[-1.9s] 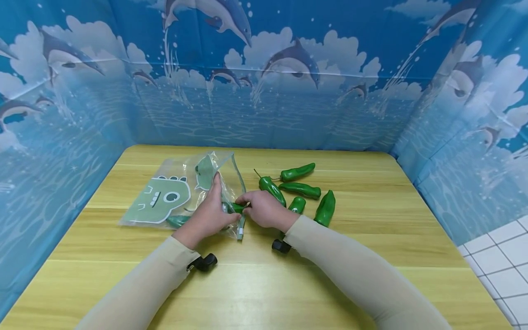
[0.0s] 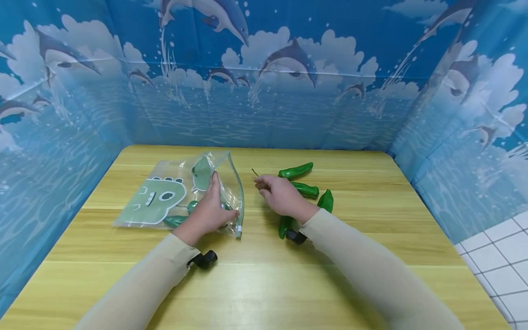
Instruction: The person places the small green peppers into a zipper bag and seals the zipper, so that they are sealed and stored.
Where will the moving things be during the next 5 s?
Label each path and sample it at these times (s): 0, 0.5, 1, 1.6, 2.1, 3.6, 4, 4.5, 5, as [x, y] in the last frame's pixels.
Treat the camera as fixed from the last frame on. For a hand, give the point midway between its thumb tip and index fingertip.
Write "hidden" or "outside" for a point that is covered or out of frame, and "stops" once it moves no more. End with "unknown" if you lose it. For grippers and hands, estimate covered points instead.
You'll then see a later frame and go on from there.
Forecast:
small green pepper: [324, 205] [324, 205] [324, 205] [335, 207] [337, 201] stops
right hand: [265, 186] [306, 182] [322, 190] [334, 205] [338, 202] [338, 203] [339, 203] [339, 203] [341, 199]

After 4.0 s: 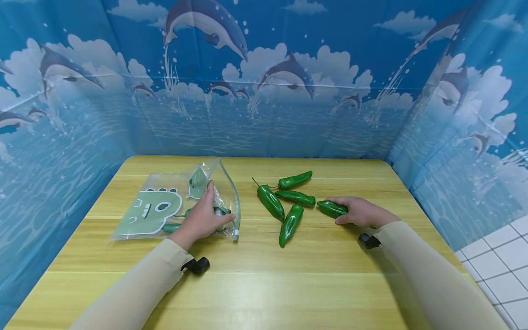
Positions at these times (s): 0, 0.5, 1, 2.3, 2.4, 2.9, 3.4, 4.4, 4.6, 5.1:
small green pepper: [334, 210] [334, 210] [336, 207] [279, 189] [274, 190] [255, 199] [249, 204] [246, 212] stops
right hand: [338, 210] [338, 211] [340, 206] [289, 189] [285, 191] [268, 201] [259, 206] [253, 209] stops

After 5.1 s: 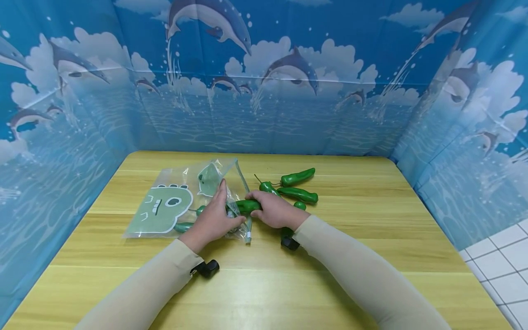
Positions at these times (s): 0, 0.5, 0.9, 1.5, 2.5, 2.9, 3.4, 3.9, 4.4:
small green pepper: [246, 207] [242, 205] [237, 205] [231, 204] [223, 203] [222, 203] [220, 203] stops

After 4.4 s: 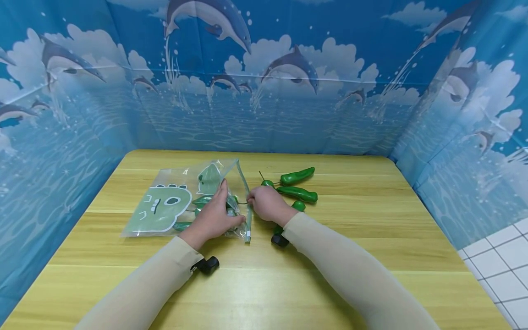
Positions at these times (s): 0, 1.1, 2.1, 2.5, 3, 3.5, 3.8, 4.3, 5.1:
right hand: [256, 202] [252, 200] [258, 190] [273, 177] [289, 180] [298, 183] [301, 185] [303, 188] [306, 192]

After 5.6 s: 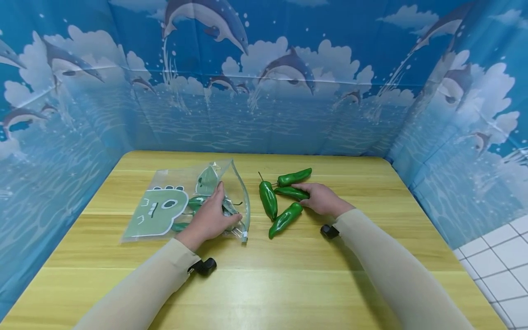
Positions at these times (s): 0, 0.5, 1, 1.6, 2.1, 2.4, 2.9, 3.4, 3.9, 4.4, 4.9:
small green pepper: [293, 192] [293, 193] [293, 193] [294, 192] [296, 190] [296, 186] [293, 181] [286, 181] [273, 187] [259, 191] [252, 193]

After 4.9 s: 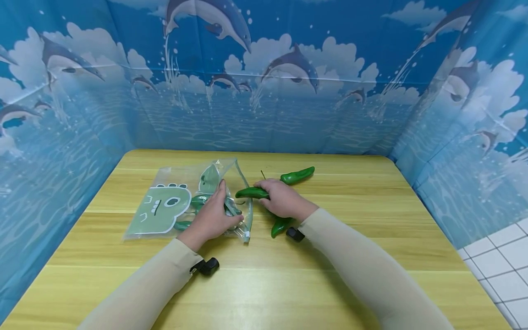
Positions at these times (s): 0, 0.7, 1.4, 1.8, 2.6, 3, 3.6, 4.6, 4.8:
small green pepper: [255, 192] [249, 196] [241, 198] [238, 199] [235, 199] [232, 199] [230, 199] [225, 199] [225, 199]
right hand: [264, 192] [257, 196] [251, 197] stops

